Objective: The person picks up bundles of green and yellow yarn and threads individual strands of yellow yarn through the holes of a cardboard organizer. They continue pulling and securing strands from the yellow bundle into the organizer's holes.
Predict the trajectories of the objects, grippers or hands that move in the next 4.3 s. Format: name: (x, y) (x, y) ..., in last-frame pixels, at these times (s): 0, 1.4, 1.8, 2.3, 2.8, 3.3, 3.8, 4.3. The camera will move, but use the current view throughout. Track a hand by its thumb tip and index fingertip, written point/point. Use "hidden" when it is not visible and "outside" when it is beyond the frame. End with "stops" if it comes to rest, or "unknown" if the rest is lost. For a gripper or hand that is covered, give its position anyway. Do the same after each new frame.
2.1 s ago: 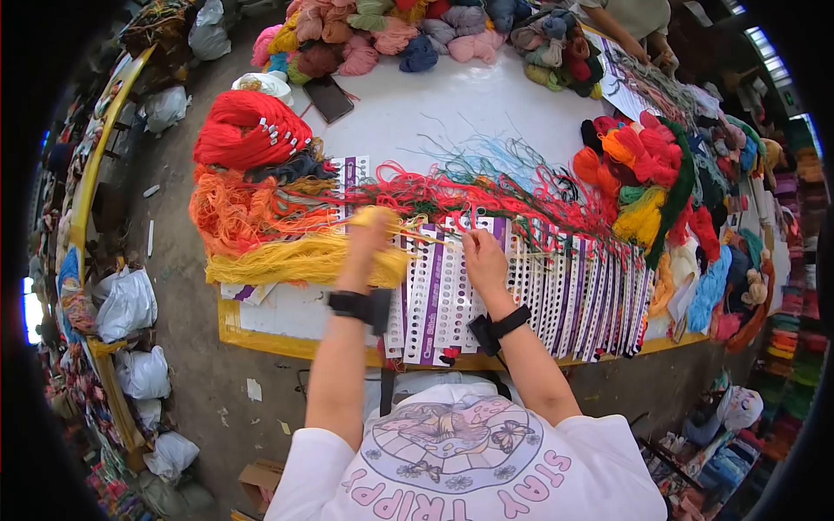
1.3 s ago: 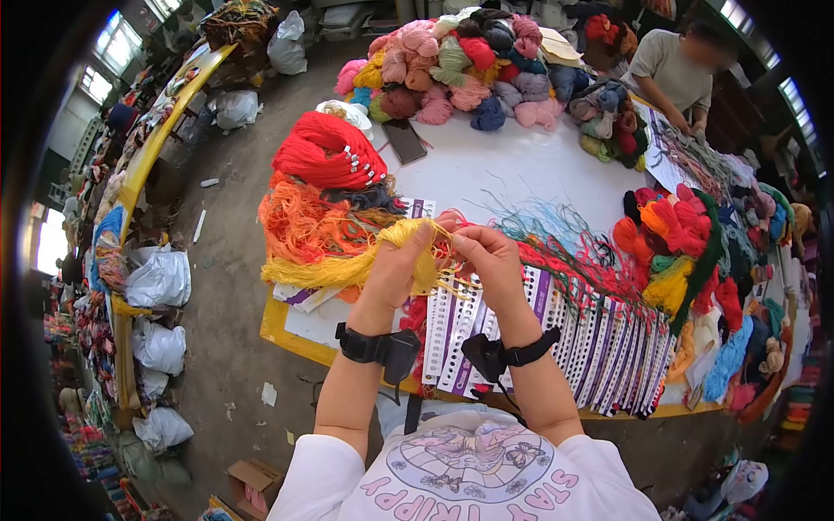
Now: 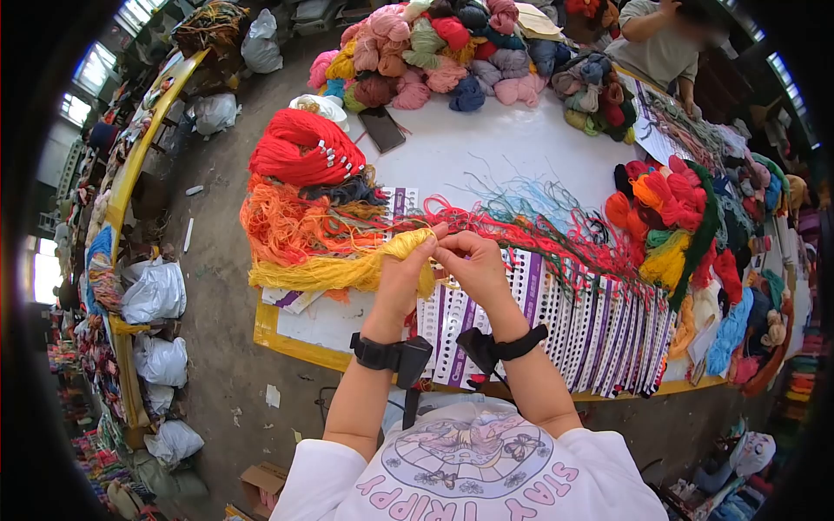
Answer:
long yellow yarn bundle: (345, 270) (387, 273) (390, 272) (386, 272) (340, 266) (358, 263) (361, 265) (411, 270)
left hand: (429, 238)/(441, 228) (494, 279)/(492, 279) (493, 269)/(489, 272) (482, 264)/(480, 262) (392, 211)/(424, 212) (433, 214)/(456, 213) (408, 223)/(420, 223) (519, 277)/(520, 278)
right hand: (437, 250)/(436, 247) (510, 278)/(511, 277) (511, 281)/(512, 276) (515, 268)/(515, 272) (464, 242)/(463, 235) (463, 233)/(458, 230) (551, 233)/(535, 229) (548, 274)/(539, 272)

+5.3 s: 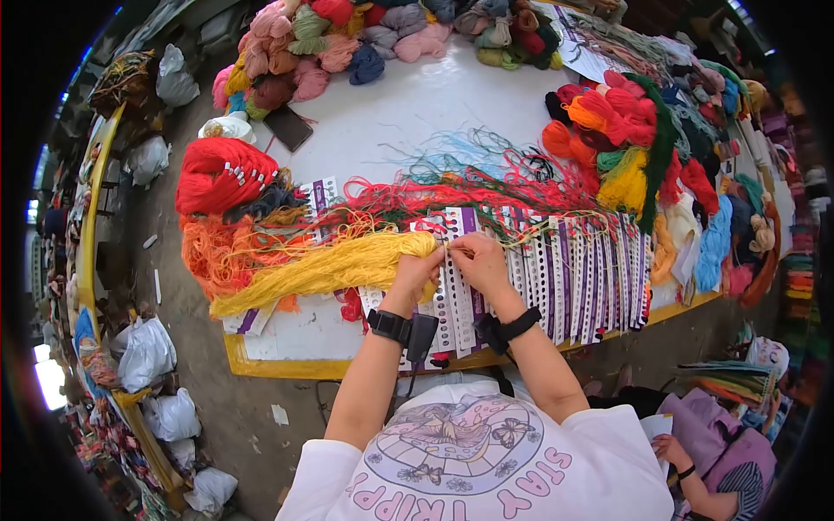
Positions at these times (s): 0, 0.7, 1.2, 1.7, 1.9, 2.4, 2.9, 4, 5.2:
long yellow yarn bundle: (331, 267) (321, 271) (273, 285) (280, 286) (285, 273) (339, 260) (341, 257) (286, 257) (360, 259)
left hand: (442, 249)/(439, 254) (404, 238)/(404, 239) (308, 223)/(343, 212) (331, 220)/(349, 212) (231, 247)/(238, 239) (457, 244)/(458, 248) (454, 240)/(455, 244) (258, 204)/(264, 200) (429, 238)/(439, 230)
right hand: (455, 249)/(456, 246) (455, 235)/(460, 236) (390, 239)/(388, 232) (435, 214)/(423, 214) (669, 238)/(659, 239) (463, 252)/(459, 247) (470, 238)/(472, 236) (466, 234)/(469, 226) (611, 222)/(604, 215)

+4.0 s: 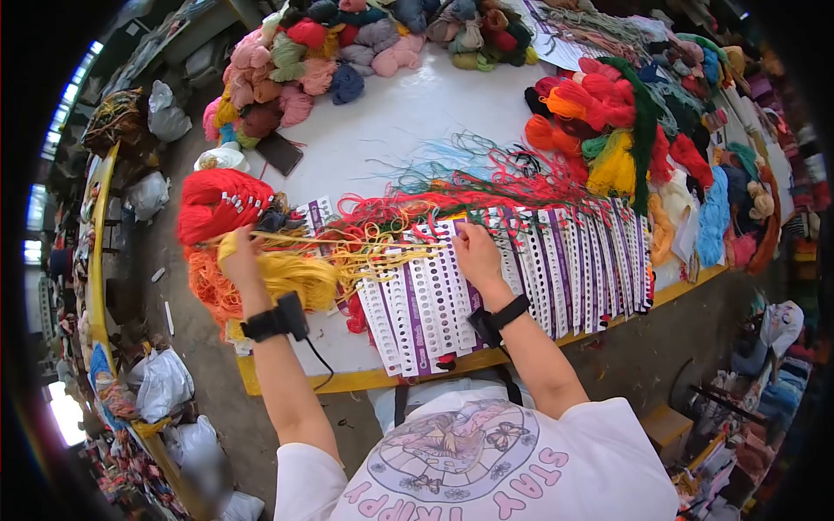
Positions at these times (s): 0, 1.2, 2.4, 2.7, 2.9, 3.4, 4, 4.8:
long yellow yarn bundle: (287, 276) (352, 270) (374, 275) (371, 274) (376, 273) (331, 284) (364, 284) (357, 281)
left hand: (255, 229)/(261, 225) (415, 243)/(426, 235) (476, 244)/(474, 249) (452, 242)/(458, 242) (474, 243)/(478, 236) (302, 251)/(309, 246) (433, 229)/(453, 216) (404, 234)/(418, 227)
right hand: (456, 237)/(458, 229) (595, 206)/(587, 201) (487, 244)/(490, 242) (491, 240)/(492, 239) (492, 232)/(494, 240) (485, 231)/(485, 225) (460, 241)/(453, 238) (497, 219)/(488, 223)

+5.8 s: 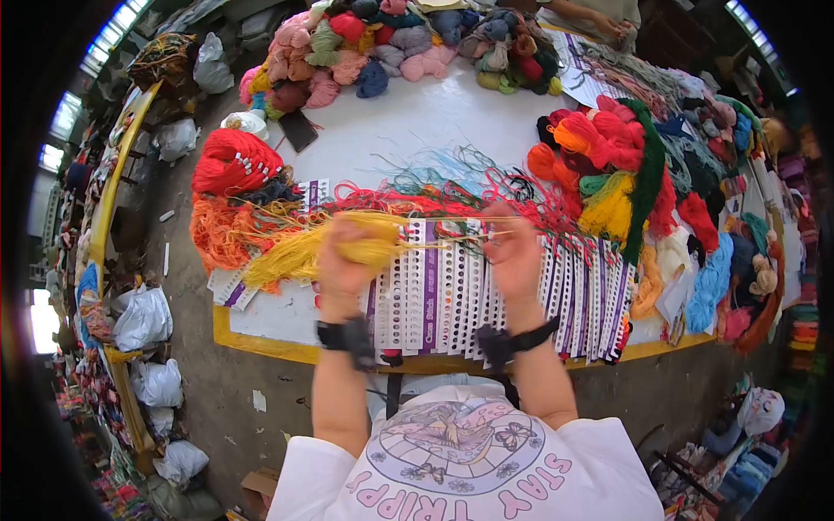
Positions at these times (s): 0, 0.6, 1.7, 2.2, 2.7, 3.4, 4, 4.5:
long yellow yarn bundle: (315, 250) (360, 251) (354, 251) (344, 250) (313, 250) (321, 253) (321, 253) (310, 248)
left hand: (328, 224)/(335, 216) (465, 258)/(465, 257) (443, 245)/(441, 250) (398, 229)/(400, 236) (373, 208)/(403, 202) (413, 220)/(416, 215) (402, 221)/(408, 216) (341, 226)/(355, 227)
right hand: (527, 223)/(520, 213) (471, 260)/(462, 255) (467, 256)/(470, 253) (471, 243)/(472, 245) (413, 231)/(412, 226) (435, 224)/(429, 226) (432, 229)/(429, 230) (640, 256)/(633, 259)

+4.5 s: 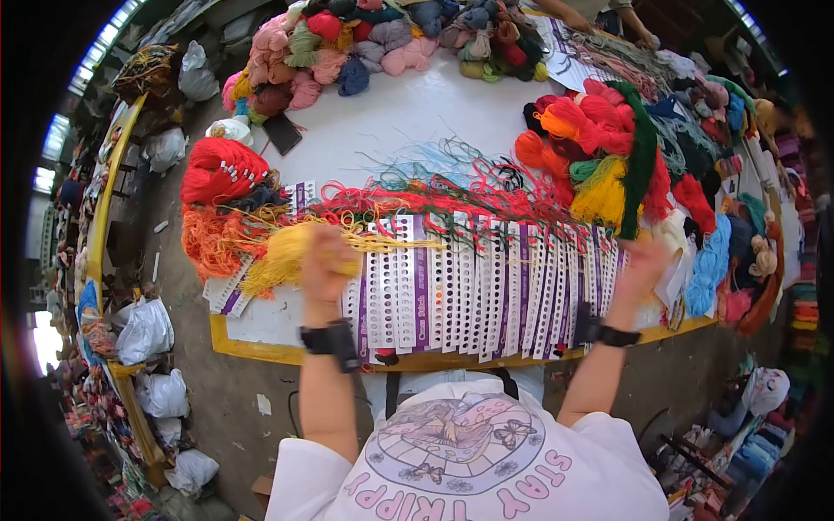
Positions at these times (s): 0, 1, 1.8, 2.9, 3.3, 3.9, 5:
long yellow yarn bundle: (293, 254) (348, 252) (347, 251) (349, 246) (302, 251) (336, 241) (349, 238)
left hand: (323, 230)/(337, 230) (452, 248)/(446, 253) (448, 245)/(443, 250) (448, 237)/(442, 233) (296, 211)/(305, 211) (425, 222)/(435, 214) (427, 227)/(435, 224)
right hand: (634, 243)/(627, 247) (471, 240)/(472, 242) (457, 242)/(455, 241) (462, 228)/(464, 239) (452, 231)/(454, 226) (441, 232)/(439, 231) (540, 231)/(533, 226)

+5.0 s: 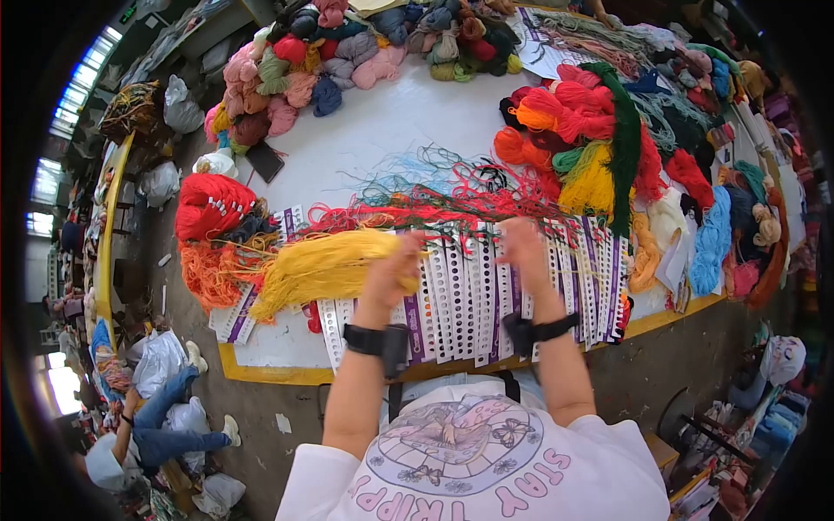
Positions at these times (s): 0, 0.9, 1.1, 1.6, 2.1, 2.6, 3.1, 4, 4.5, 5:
long yellow yarn bundle: (328, 264) (345, 259) (343, 258) (329, 262) (319, 271) (274, 279) (316, 282) (309, 267) (355, 262) (353, 263)
left hand: (403, 245)/(412, 240) (451, 254)/(447, 257) (437, 246)/(437, 248) (370, 229)/(374, 236) (281, 220)/(294, 218) (296, 238)/(324, 233) (383, 245)/(412, 238) (249, 257)/(258, 246) (467, 265)/(468, 264) (455, 264)/(451, 267)
right hand: (520, 234)/(513, 229) (463, 259)/(463, 256) (464, 256)/(466, 255) (464, 245)/(465, 247) (437, 270)/(455, 240) (414, 258)/(418, 245) (415, 258)/(409, 257) (673, 265)/(666, 258) (471, 269)/(467, 264) (479, 252)/(480, 249)

